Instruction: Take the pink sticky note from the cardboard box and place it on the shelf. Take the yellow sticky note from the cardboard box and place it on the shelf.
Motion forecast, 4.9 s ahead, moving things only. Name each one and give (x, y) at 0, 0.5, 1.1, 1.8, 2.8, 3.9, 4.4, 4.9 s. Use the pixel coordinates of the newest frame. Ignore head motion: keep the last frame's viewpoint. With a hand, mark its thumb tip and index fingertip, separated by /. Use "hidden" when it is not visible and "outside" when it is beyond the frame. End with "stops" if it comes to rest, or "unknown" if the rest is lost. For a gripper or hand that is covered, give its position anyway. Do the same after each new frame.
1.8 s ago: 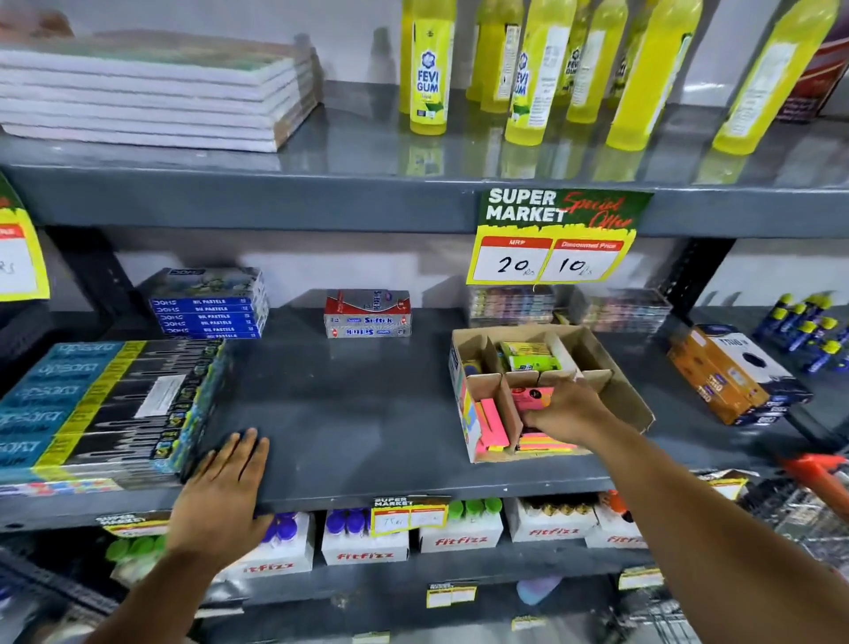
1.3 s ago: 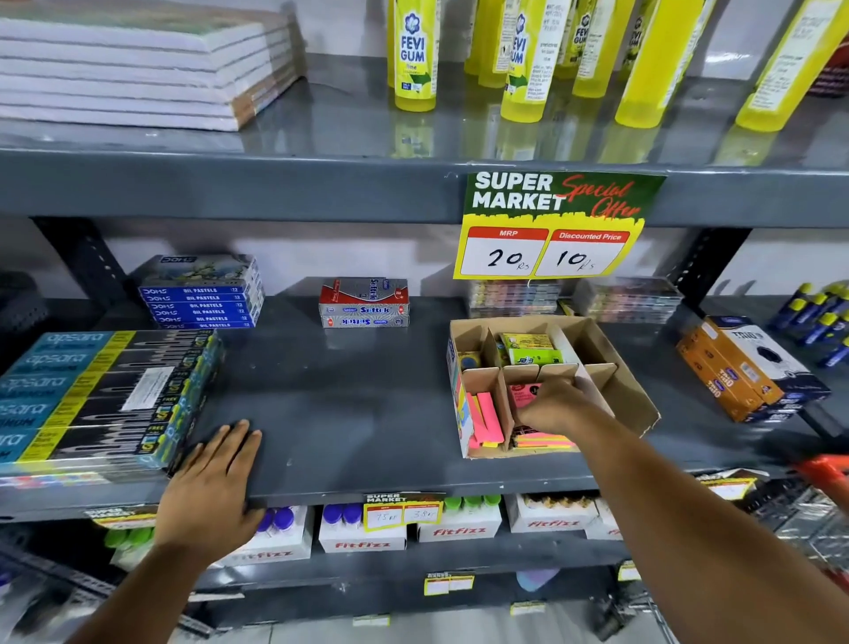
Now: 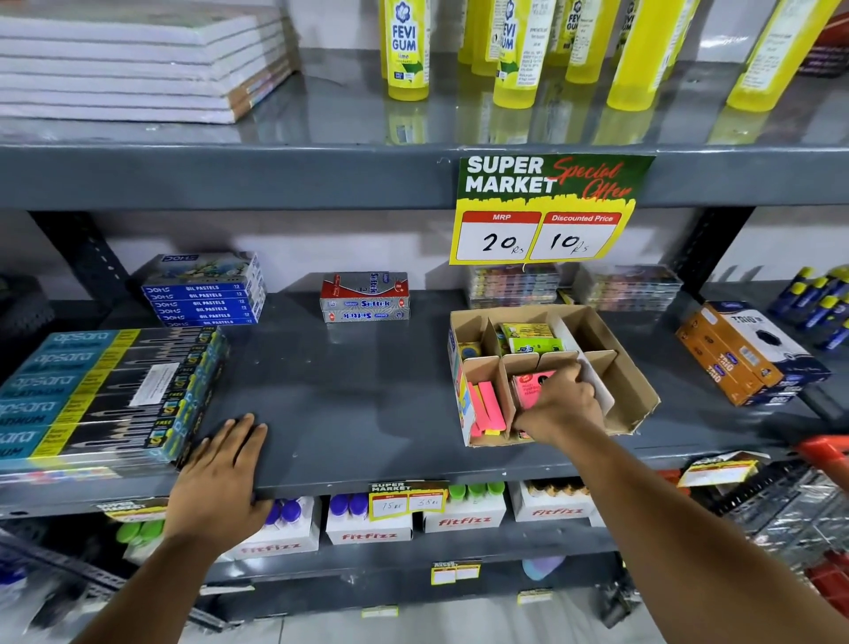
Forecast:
pink sticky note pad: (533, 390) (549, 399) (463, 324) (400, 407) (410, 420) (313, 438) (320, 440) (320, 440)
orange sticky note pad: hidden hidden hidden hidden hidden (418, 419) (412, 426) (334, 370)
right hand: (510, 424)/(570, 369) (504, 427)/(586, 363) (418, 368)/(502, 295) (383, 444)/(455, 370) (422, 469)/(412, 402) (307, 482)/(321, 406) (417, 453)/(394, 392) (342, 397)/(332, 355)

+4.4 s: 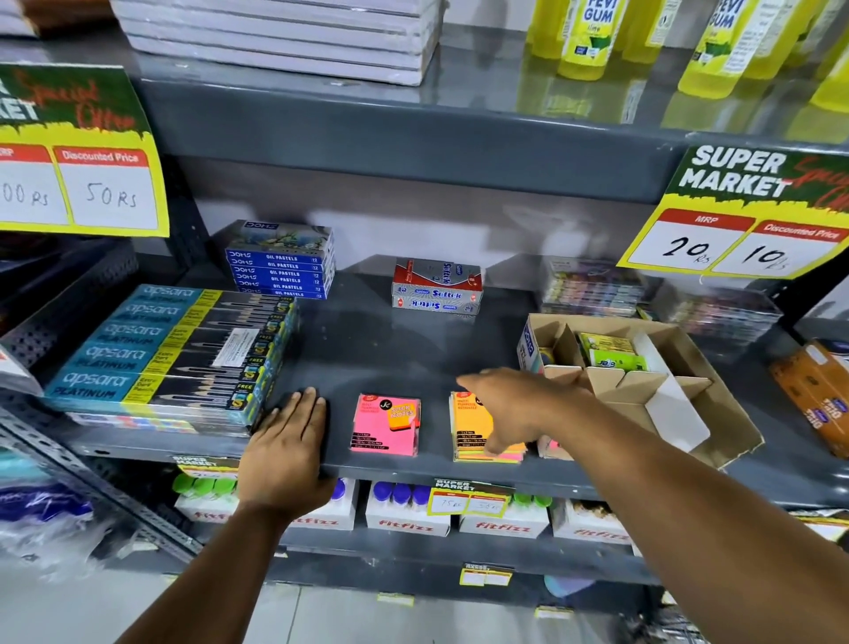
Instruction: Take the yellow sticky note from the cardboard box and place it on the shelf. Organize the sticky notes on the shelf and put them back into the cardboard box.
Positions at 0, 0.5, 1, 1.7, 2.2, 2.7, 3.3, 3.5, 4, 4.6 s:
orange sticky note pad: (483, 426) (405, 357) (398, 363) stops
yellow sticky note pad: hidden (481, 428) (481, 428) (474, 353) (467, 365) stops
pink sticky note pad: hidden hidden hidden (488, 428) (488, 428) (485, 427) (433, 403) (388, 415) (385, 422) (385, 422)
orange sticky note pad: hidden hidden hidden hidden hidden hidden (483, 438) (483, 438) (481, 431) (422, 348)
right hand: (487, 455)/(464, 388) (410, 386)/(402, 341) (401, 383)/(397, 341) (481, 389)/(475, 340) (477, 392)/(466, 346) (486, 459)/(465, 377) (430, 438)/(417, 357) (387, 443)/(381, 369) (468, 459)/(438, 377) (424, 384)/(414, 310)

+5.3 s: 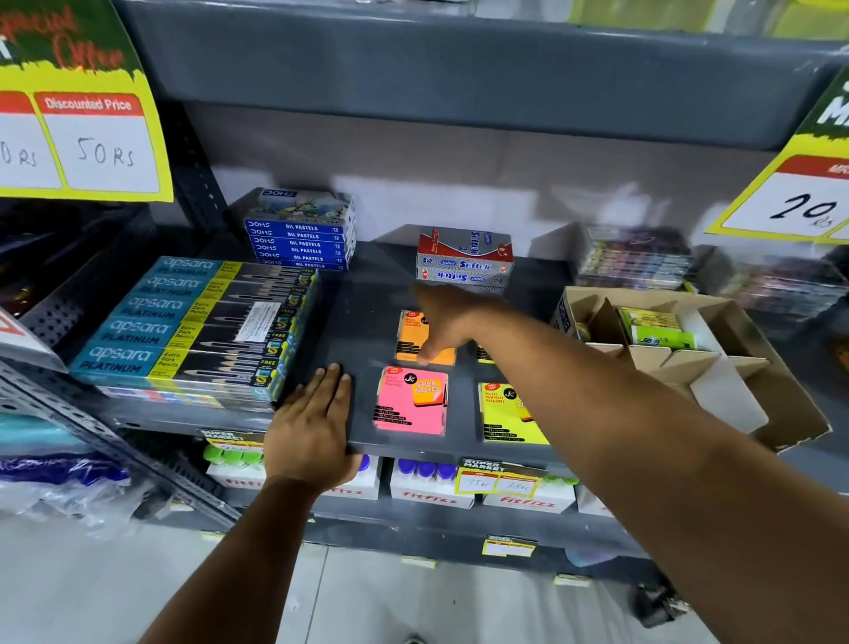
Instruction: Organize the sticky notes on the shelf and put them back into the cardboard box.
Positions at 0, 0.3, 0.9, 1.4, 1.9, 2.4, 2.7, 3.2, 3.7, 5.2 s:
pink sticky note pad: (411, 400) (411, 400) (411, 400) (411, 400) (411, 400) (411, 400) (411, 400) (411, 400) (411, 400) (405, 423)
orange sticky note pad: (424, 337) (421, 344) (421, 344) (421, 344) (421, 344) (421, 344) (421, 344) (412, 356) (397, 372) hidden
yellow sticky note pad: (512, 413) (513, 412) (498, 333) (503, 341) (488, 322) (423, 333) (424, 332) (423, 333) (410, 342) (404, 391)
left hand: (354, 456)/(340, 389) (355, 454)/(337, 390) (358, 463)/(340, 389) (358, 462)/(340, 388) (358, 458)/(340, 389) (349, 456)/(339, 390) (341, 437)/(337, 390) (349, 457)/(339, 388) stops
right hand: (423, 360)/(416, 299) (522, 447)/(499, 381) (506, 359)/(495, 299) (512, 366)/(501, 319) (492, 352)/(484, 295) (427, 360)/(421, 316) (429, 360)/(423, 320) (428, 369)/(419, 319) (419, 385)/(418, 337) (411, 440)/(417, 393)

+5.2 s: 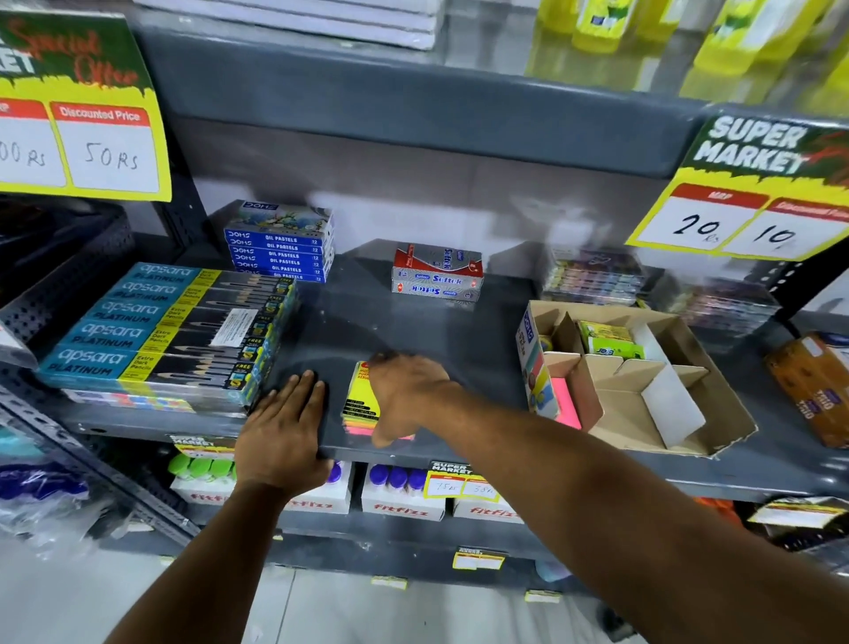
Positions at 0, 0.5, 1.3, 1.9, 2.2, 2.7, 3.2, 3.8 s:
pink sticky note pad: (375, 426) (630, 378) (618, 441) (628, 440) stops
yellow sticky note pad: (375, 396) (641, 341) (626, 404) stops
left hand: (325, 465)/(315, 399) (327, 466)/(310, 399) (328, 469)/(306, 402) (326, 475)/(304, 409) (327, 473)/(308, 402) (327, 474)/(307, 404) (326, 485)/(307, 415) (326, 468)/(308, 406)
right hand: (381, 444)/(388, 398) (645, 397)/(635, 323) (631, 454)/(604, 369) (625, 459)/(613, 342) (625, 449)/(606, 335) (617, 450)/(608, 333) (645, 453)/(645, 332) (620, 445)/(628, 330)

